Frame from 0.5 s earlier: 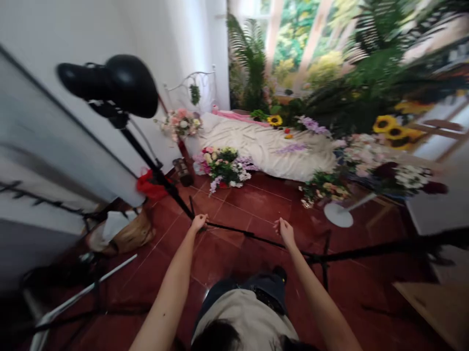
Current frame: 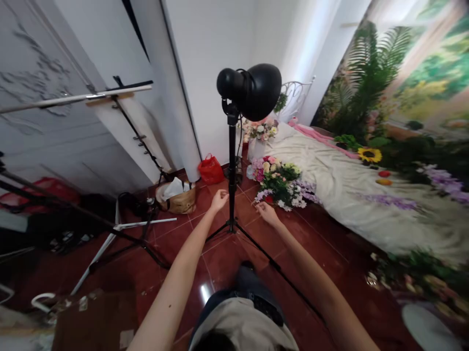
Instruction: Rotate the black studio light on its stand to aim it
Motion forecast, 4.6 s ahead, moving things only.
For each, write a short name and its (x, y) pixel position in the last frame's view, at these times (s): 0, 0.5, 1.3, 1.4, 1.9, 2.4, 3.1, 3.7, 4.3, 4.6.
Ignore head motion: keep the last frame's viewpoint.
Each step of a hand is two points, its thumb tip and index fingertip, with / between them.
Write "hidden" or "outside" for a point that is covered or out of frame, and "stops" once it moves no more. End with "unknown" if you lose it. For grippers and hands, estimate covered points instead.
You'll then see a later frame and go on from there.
black dome lamp on stand: (251, 91) (253, 89) (253, 90) (253, 90) (253, 89) (252, 90) (249, 87) (254, 18) (261, 1) (262, 2)
right hand: (258, 207)/(257, 207) (242, 178)/(238, 176) (240, 180)/(239, 179) (240, 180)/(239, 178) (239, 179)/(236, 173) (237, 182)/(236, 179) (223, 169)/(225, 167) (219, 144)/(225, 147) (245, 162)/(240, 162) (238, 174)/(235, 170)

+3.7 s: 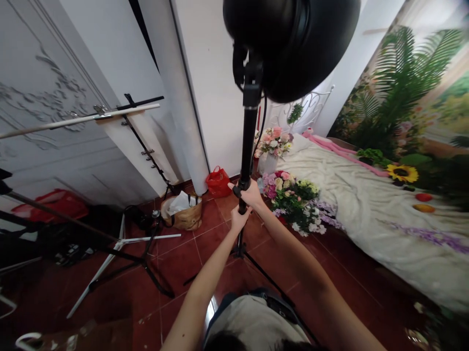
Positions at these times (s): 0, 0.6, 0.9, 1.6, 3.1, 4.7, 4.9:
black dome lamp on stand: (293, 34) (303, 10) (302, 11) (298, 13) (291, 47) hidden hidden
left hand: (250, 209)/(248, 210) (251, 204)/(247, 209) (251, 204)/(247, 209) (251, 205)/(248, 210) (255, 179)/(253, 186) outside outside
right hand: (231, 186)/(238, 187) (263, 206)/(256, 202) (252, 212)/(248, 205) (242, 205)/(243, 205) (249, 207)/(253, 214) unknown

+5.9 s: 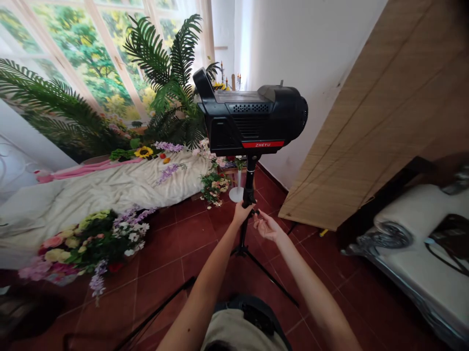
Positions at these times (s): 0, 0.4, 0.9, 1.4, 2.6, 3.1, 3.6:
black ZHEYU studio light on stand: (255, 121) (256, 121) (256, 120) (257, 122) (253, 105) (272, 27) hidden
left hand: (256, 204)/(252, 205) (256, 205)/(252, 204) (256, 205)/(252, 206) (254, 206)/(252, 204) (251, 206)/(249, 202) (255, 196)/(253, 194) unknown
right hand: (259, 212)/(256, 214) (255, 221)/(257, 214) (266, 206)/(262, 213) (248, 206)/(252, 190) (237, 193)/(242, 198) (240, 164)/(241, 169) (248, 187)/(256, 171)

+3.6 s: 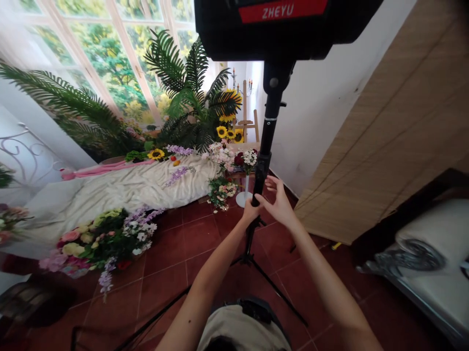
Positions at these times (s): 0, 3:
right hand: (258, 196)/(267, 179) (266, 219)/(261, 228)

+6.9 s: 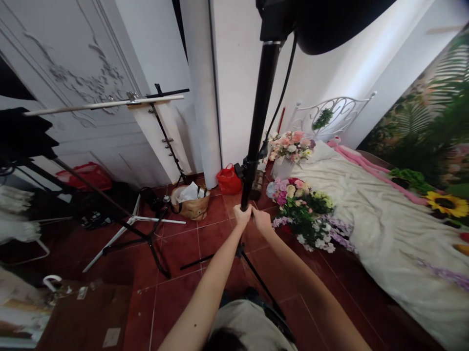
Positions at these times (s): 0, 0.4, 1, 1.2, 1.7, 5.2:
black dome lamp on stand: (326, 20) (326, 18) (324, 29) (327, 17) (331, 9) hidden

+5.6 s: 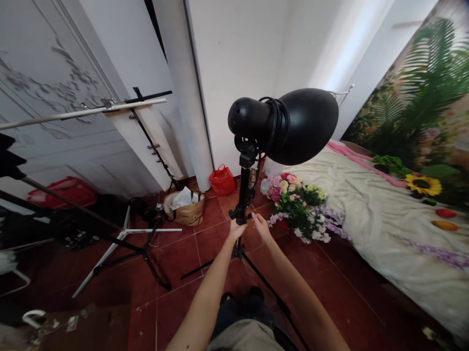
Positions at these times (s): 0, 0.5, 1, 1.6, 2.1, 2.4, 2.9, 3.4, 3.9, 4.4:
black dome lamp on stand: (284, 124) (283, 124) (285, 124) (291, 123) (296, 120) (296, 118) (268, 113) hidden hidden hidden
right hand: (253, 214)/(253, 220) (248, 210)/(251, 219) (251, 214)/(248, 214) (252, 218)/(248, 213) (245, 210)/(248, 217) (246, 216)/(246, 223) (300, 296)/(297, 295) outside unknown

